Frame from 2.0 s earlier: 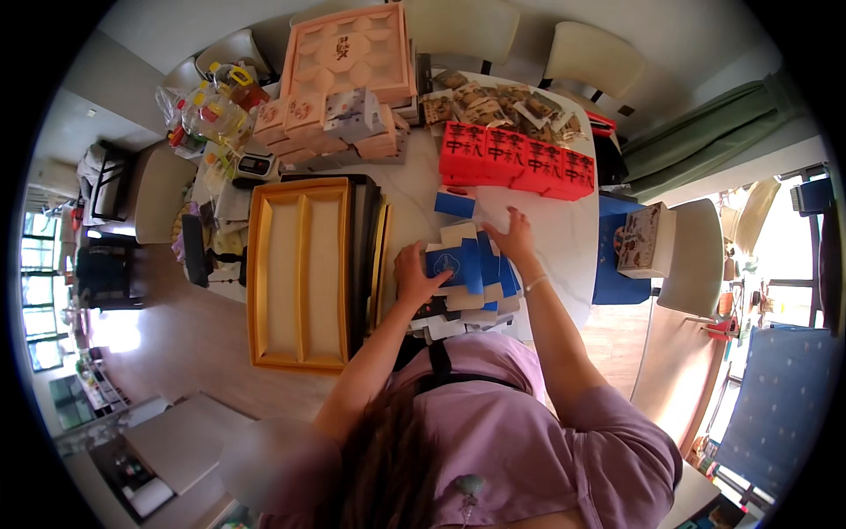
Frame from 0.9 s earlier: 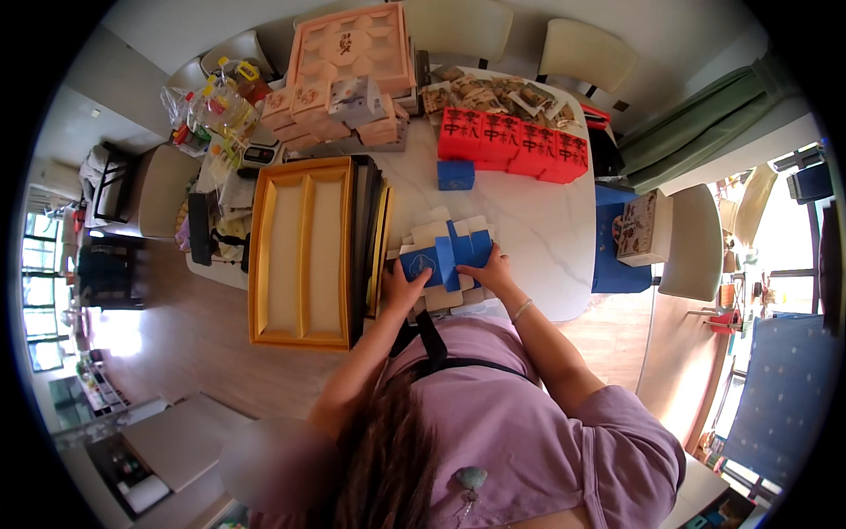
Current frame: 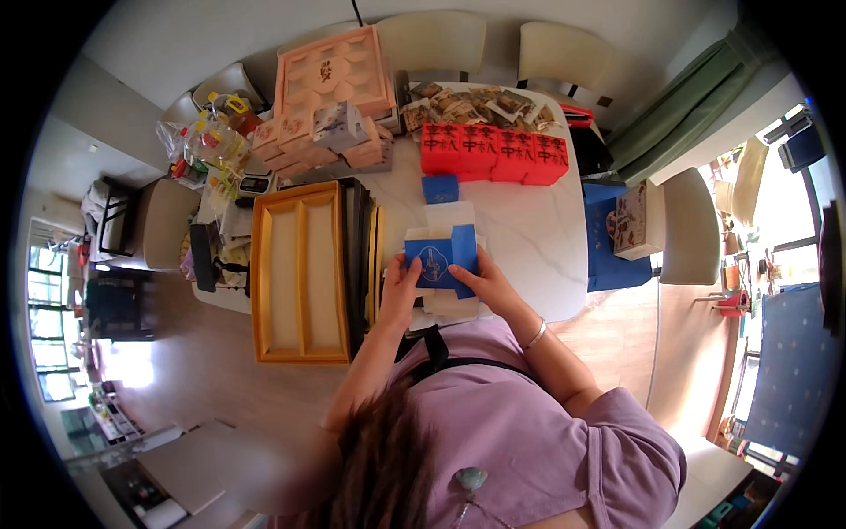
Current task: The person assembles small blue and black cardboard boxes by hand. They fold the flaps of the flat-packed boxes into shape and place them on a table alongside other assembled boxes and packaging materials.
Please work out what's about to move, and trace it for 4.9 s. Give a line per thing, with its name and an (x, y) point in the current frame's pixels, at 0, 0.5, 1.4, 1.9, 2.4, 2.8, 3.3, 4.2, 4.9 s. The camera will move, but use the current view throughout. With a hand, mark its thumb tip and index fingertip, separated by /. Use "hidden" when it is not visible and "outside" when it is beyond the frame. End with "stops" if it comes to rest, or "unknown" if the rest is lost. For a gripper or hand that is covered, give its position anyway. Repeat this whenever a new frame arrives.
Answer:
small blue cardboard box: (440, 258) (482, 248) (487, 280) (479, 289) (480, 268) (483, 266) (480, 258) (469, 255) (462, 255)
left hand: (413, 259)/(416, 255) (454, 272)/(444, 221) (483, 284)/(474, 246) (481, 285)/(469, 246) (488, 298)/(464, 227) (482, 295)/(473, 234) (478, 286)/(469, 234) (475, 280)/(454, 221) (477, 279)/(457, 220)
right hand: (453, 263)/(456, 248) (525, 234)/(500, 216) (507, 251)/(494, 240) (508, 244)/(499, 248) (507, 238)/(502, 225) (518, 241)/(508, 226) (509, 252)/(499, 232) (496, 252)/(496, 243) (482, 270)/(485, 244)

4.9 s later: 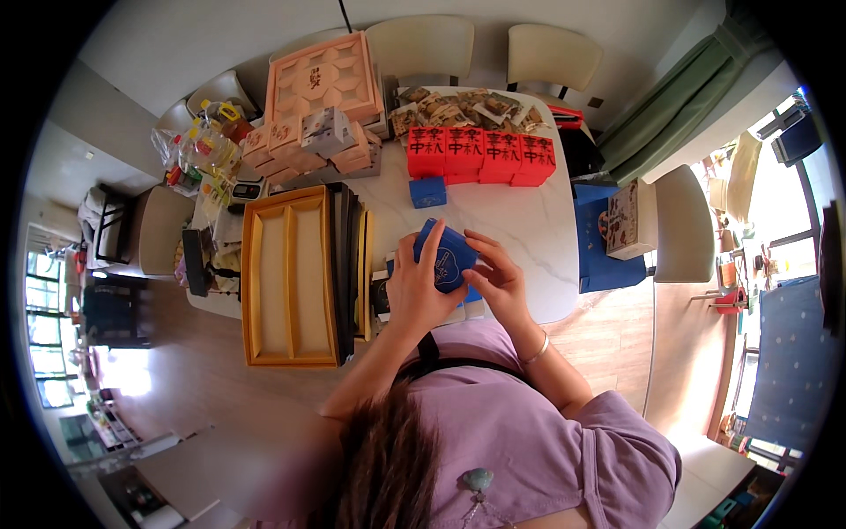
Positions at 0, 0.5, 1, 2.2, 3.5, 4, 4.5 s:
small blue cardboard box: (446, 255) (448, 263) (479, 237) (466, 271) (453, 257) stops
left hand: (462, 279)/(439, 220) (463, 283)/(442, 240) (457, 266)/(413, 224) (450, 257)/(448, 249) (466, 282)/(434, 223) (462, 284)/(449, 227) (470, 285)/(452, 231)
right hand: (466, 270)/(469, 244) (464, 280)/(469, 262) (492, 254)/(496, 226) (489, 255)/(478, 252) (483, 256)/(483, 248) (475, 259)/(478, 250) (466, 269)/(471, 249)

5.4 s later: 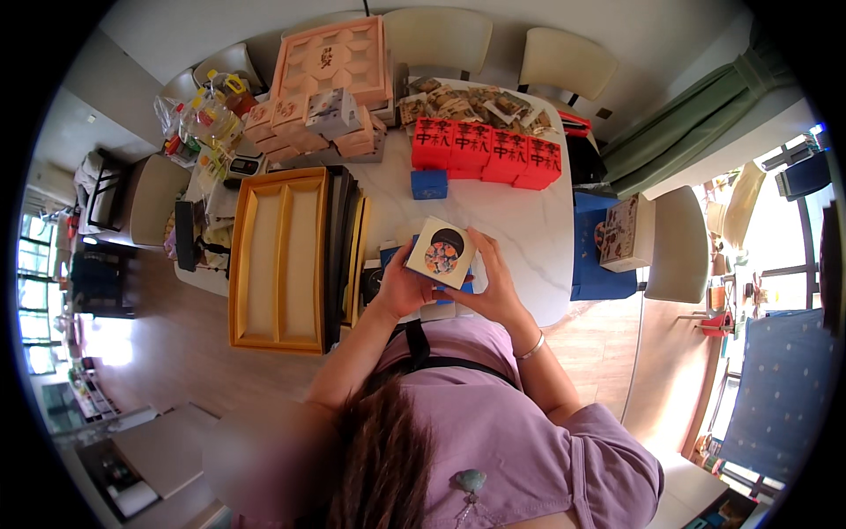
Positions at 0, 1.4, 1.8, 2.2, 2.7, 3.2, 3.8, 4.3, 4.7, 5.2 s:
small blue cardboard box: (442, 253) (472, 189) stops
small blue cardboard box: (390, 259) (390, 259) (390, 259) (409, 248) (403, 252) (424, 273) (438, 275) (462, 274) (464, 287) (449, 303)
left hand: (406, 239)/(450, 240) (431, 208)/(416, 190) (398, 247)/(385, 227) (398, 278)/(383, 269) (387, 244)/(396, 240) (402, 244)/(418, 229) (438, 271)/(420, 231) (440, 268)/(438, 252) (438, 262)/(445, 253) (438, 264)/(436, 235)
right hand: (450, 290)/(472, 228) (479, 206)/(488, 192) (473, 230)/(478, 232) (428, 272)/(432, 267) (432, 267)/(438, 250) (448, 272)/(456, 243) (499, 238)/(467, 232) (494, 241)/(467, 236) (491, 244)/(480, 232) (481, 254)/(473, 241)

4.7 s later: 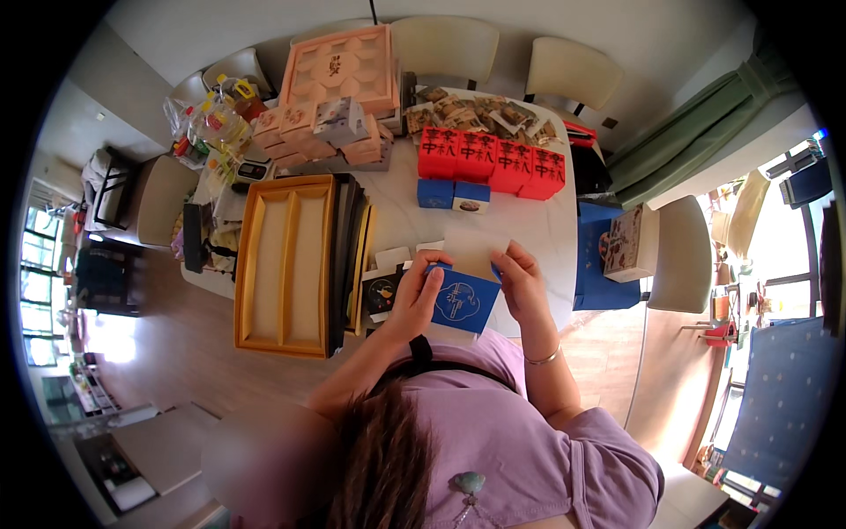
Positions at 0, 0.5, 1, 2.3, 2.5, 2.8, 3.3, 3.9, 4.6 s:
small blue cardboard box: (463, 296) (456, 312) (463, 269) (462, 264) (464, 264) (465, 264) (467, 268) (452, 269) (456, 252)
left hand: (441, 271)/(448, 262) (442, 272)/(440, 244) (468, 307)/(438, 234) (462, 298)/(450, 237) (459, 297)/(448, 235) (460, 300)/(449, 236) (458, 297)/(458, 238) (462, 297)/(451, 246) (457, 270)/(444, 247)
right hand: (494, 254)/(483, 242) (484, 263)/(476, 251) (500, 246)/(508, 221) (491, 259)/(485, 242) (494, 258)/(493, 253) (492, 259)/(494, 259) (486, 257)/(486, 250) (456, 285)/(465, 256) (474, 271)/(474, 253)

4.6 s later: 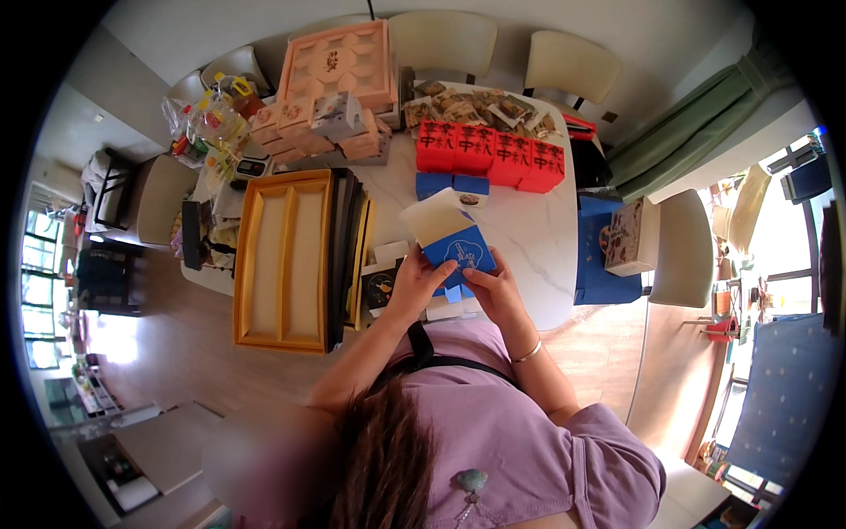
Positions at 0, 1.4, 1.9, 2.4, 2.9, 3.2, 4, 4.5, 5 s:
small blue cardboard box: (455, 245) (463, 276) (459, 275) (454, 262) stops
left hand: (455, 263)/(443, 240) (444, 264)/(454, 259) (442, 261)/(448, 261) (464, 294)/(436, 228) (461, 298)/(443, 242) (455, 292)/(438, 241) (456, 291)/(438, 233) stops
right hand: (473, 264)/(472, 246) (486, 248)/(481, 261) (484, 251)/(475, 254) (484, 251)/(481, 248) (487, 250)/(478, 248) (479, 256)/(469, 242) (473, 259)/(469, 243) (477, 257)/(479, 259) (472, 258)/(476, 262)

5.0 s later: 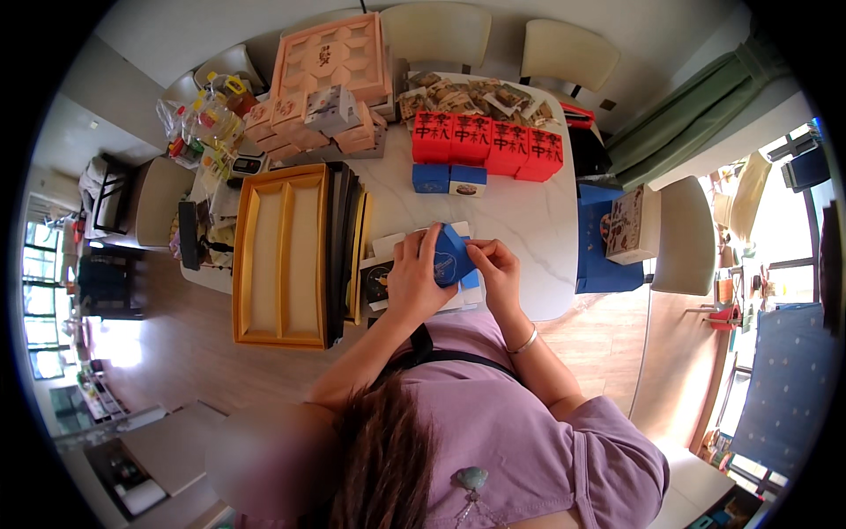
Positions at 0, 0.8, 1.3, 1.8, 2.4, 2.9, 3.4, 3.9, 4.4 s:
small blue cardboard box: (451, 255) (449, 257) (435, 253) (457, 247) (504, 187) (504, 180) (504, 180) (504, 180) hidden
small blue cardboard box: hidden hidden (461, 276) (461, 276) (461, 276) (428, 251) (442, 258) (445, 204) (525, 144)
left hand: (453, 282)/(440, 224) (463, 282)/(445, 227) (405, 237)/(447, 234) (455, 277)/(444, 242) (442, 263)/(436, 248) (411, 259)/(399, 246) (417, 276)/(415, 268) (430, 208)/(447, 200) (465, 229)/(463, 180)
right hand: (471, 249)/(474, 252) (452, 264)/(462, 237) (450, 295)/(470, 226) (469, 270)/(482, 231) (512, 204)/(523, 182) (489, 245)/(486, 247) (438, 281)/(453, 268) (464, 245)/(475, 236) (545, 199)/(519, 184)

